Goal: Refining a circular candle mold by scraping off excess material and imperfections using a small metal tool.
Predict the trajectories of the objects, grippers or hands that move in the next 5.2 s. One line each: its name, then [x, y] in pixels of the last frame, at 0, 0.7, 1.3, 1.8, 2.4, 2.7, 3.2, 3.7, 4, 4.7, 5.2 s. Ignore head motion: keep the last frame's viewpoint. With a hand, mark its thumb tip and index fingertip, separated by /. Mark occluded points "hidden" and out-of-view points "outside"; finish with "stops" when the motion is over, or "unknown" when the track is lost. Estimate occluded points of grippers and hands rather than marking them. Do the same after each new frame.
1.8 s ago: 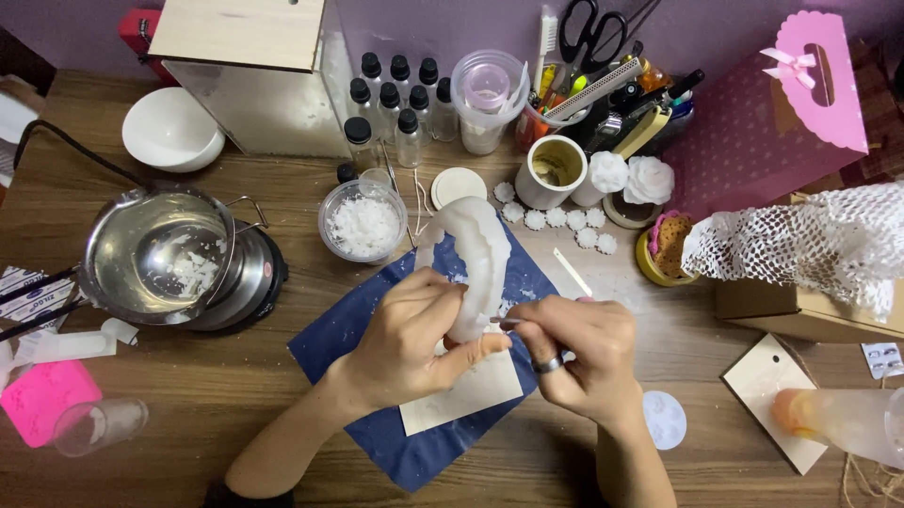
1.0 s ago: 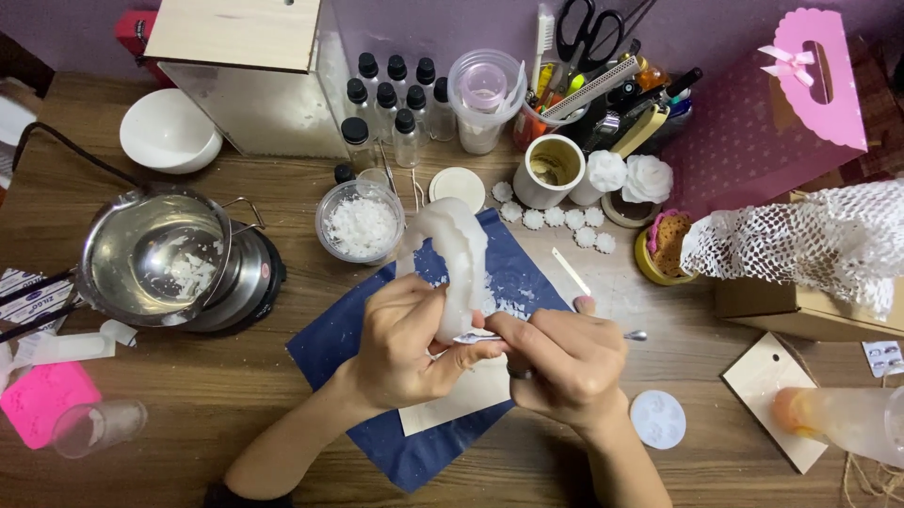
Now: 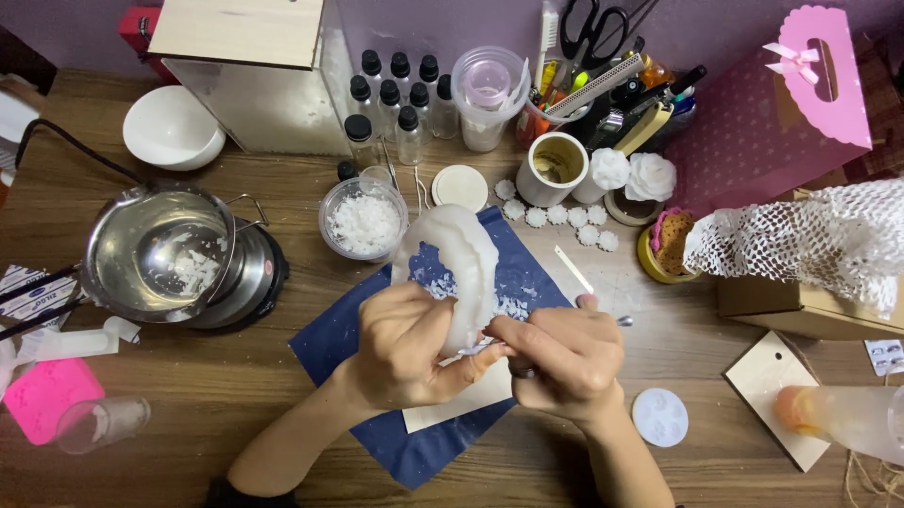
translucent white ring-shaped candle mold: [465, 270] [455, 282] [442, 242] [454, 240] [485, 364] [485, 319] [478, 275] [464, 259] [462, 259] [471, 262] [462, 265]
small metal scraping tool: [545, 332] [550, 329] [577, 305] [591, 308] [591, 347] [586, 297] [563, 340] [532, 348] [527, 336] [533, 325] [533, 335]
left hand: [504, 347]/[447, 344] [486, 331]/[444, 350] [484, 312]/[466, 280] [484, 290]/[486, 283] [412, 364]/[446, 308] [502, 355]/[509, 356] [500, 406]/[520, 272] [510, 357]/[507, 274] [506, 359]/[500, 256] [518, 350]/[466, 316] [512, 363]/[489, 318]
right hand: [537, 334]/[496, 326] [510, 317]/[495, 317] [528, 307]/[529, 291] [492, 322]/[562, 324] [540, 359]/[506, 335] [526, 306]/[529, 249] [532, 346]/[523, 346] [516, 347]/[498, 351] [495, 336]/[491, 355] [507, 321]/[501, 341] [509, 332]/[506, 355]

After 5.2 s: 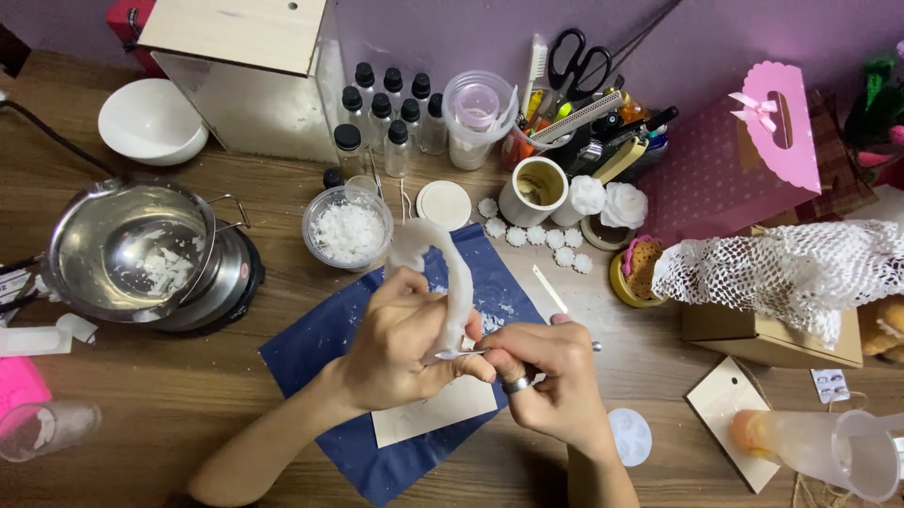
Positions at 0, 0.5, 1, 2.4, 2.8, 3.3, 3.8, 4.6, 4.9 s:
translucent white ring-shaped candle mold: [449, 278] [435, 275] [429, 263] [442, 273] [449, 282] [444, 289] [442, 285] [432, 292] [434, 281]
small metal scraping tool: [514, 350] [509, 331] [520, 327] [530, 356] [557, 337] [514, 366] [508, 359] [509, 360] [519, 367]
left hand: [494, 377]/[472, 332] [483, 335]/[464, 328] [486, 341]/[453, 318] [500, 373]/[470, 319] [487, 364]/[485, 305] [478, 356]/[447, 349] [483, 381]/[423, 347] [472, 369]/[430, 347] [490, 380]/[439, 347]
right hand: [491, 345]/[486, 368] [484, 321]/[474, 343] [498, 325]/[483, 328] [502, 353]/[500, 356] [526, 336]/[518, 330] [488, 374]/[494, 383] [481, 358]/[478, 377] [493, 363]/[482, 374] [497, 366]/[480, 367]

